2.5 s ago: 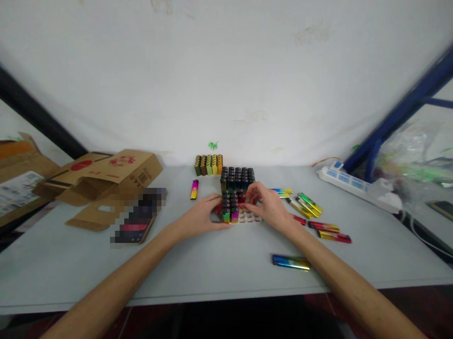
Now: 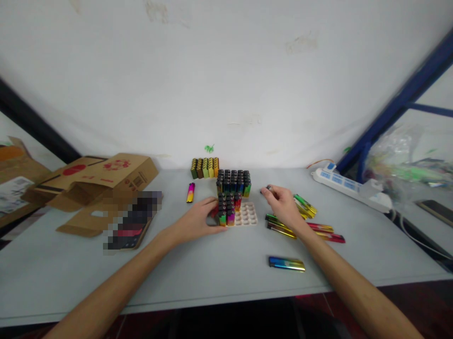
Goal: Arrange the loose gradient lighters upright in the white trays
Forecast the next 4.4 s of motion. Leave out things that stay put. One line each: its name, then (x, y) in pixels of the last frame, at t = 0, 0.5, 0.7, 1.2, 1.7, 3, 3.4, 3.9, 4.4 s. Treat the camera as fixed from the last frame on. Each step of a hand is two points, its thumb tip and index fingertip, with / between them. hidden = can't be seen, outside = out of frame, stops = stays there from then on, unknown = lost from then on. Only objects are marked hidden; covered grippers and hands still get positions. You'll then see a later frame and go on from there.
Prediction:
metallic gold gradient lighter: (270, 190) (255, 197) (250, 200) (243, 206) (240, 208) (239, 204) stops
red-gold gradient lighter: (295, 222) (295, 222) (295, 222) (295, 222) (295, 222) (290, 222) (289, 217) (280, 180) (283, 184)

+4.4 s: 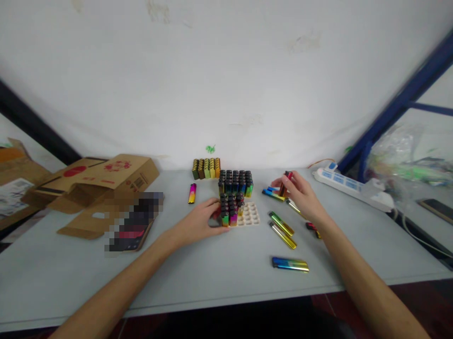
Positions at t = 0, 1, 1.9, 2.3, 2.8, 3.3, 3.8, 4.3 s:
red-gold gradient lighter: (285, 184) (278, 187) (247, 208) (243, 210) stops
red-gold gradient lighter: (311, 226) (311, 226) (311, 226) (311, 226) (311, 226) (311, 226) (316, 220) (297, 196)
right hand: (281, 177)/(281, 183) (270, 186)/(278, 199) (247, 212)/(245, 206) (242, 216)/(243, 208) (239, 219)/(245, 206) (298, 209)/(296, 208) (312, 224)/(308, 222) (294, 203)/(290, 207)

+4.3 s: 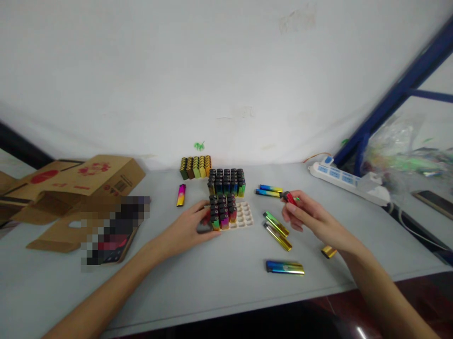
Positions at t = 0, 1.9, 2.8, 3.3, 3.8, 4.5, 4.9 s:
red-gold gradient lighter: (291, 200) (259, 190) (233, 223) (231, 224) (231, 228) stops
red-gold gradient lighter: (330, 250) (330, 250) (330, 250) (330, 250) (330, 250) (338, 253) (311, 230)
right hand: (288, 205)/(285, 208) (252, 189)/(250, 192) (236, 220)/(240, 212) (234, 228)/(243, 219) (289, 180)/(290, 183) (332, 246)/(325, 239) (301, 221)/(301, 216)

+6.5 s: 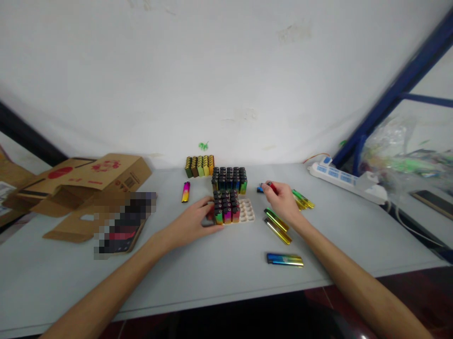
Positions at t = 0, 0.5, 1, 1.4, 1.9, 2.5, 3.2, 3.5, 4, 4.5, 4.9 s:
red-gold gradient lighter: (271, 186) (259, 191) (248, 196) (245, 198) stops
green-gold gradient lighter: (277, 219) (277, 219) (277, 219) (277, 219) (277, 219) (277, 219) (267, 198) (271, 190) (273, 188) (259, 194) (247, 199)

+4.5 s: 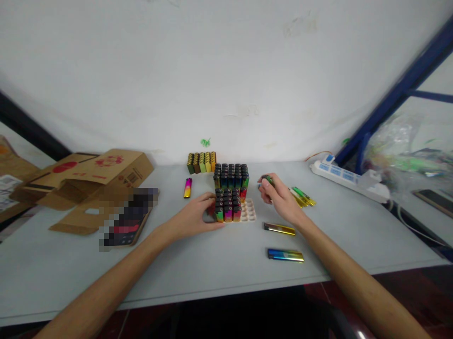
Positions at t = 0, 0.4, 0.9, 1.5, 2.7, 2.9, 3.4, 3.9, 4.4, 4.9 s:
green-gold gradient lighter: (261, 190) (249, 195) (246, 197) (244, 199) (244, 197) (244, 197) (244, 197) (244, 197) (244, 197) hidden
silver-gold gradient lighter: (280, 229) (280, 229) (280, 229) (280, 229) (267, 187) (267, 187) (275, 185) (269, 179) (251, 197) (246, 201)

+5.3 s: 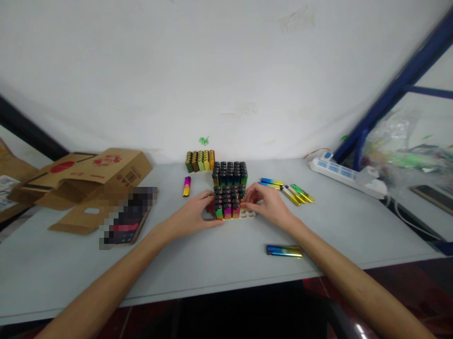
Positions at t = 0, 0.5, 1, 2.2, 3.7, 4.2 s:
green-gold gradient lighter: (303, 193) (298, 193) (295, 192) (280, 181) (245, 205) (245, 205)
right hand: (240, 205)/(247, 199) (289, 185)/(290, 182) (292, 189)/(291, 189) (276, 171)/(280, 187) (245, 210)/(246, 201) (269, 186)/(268, 185)

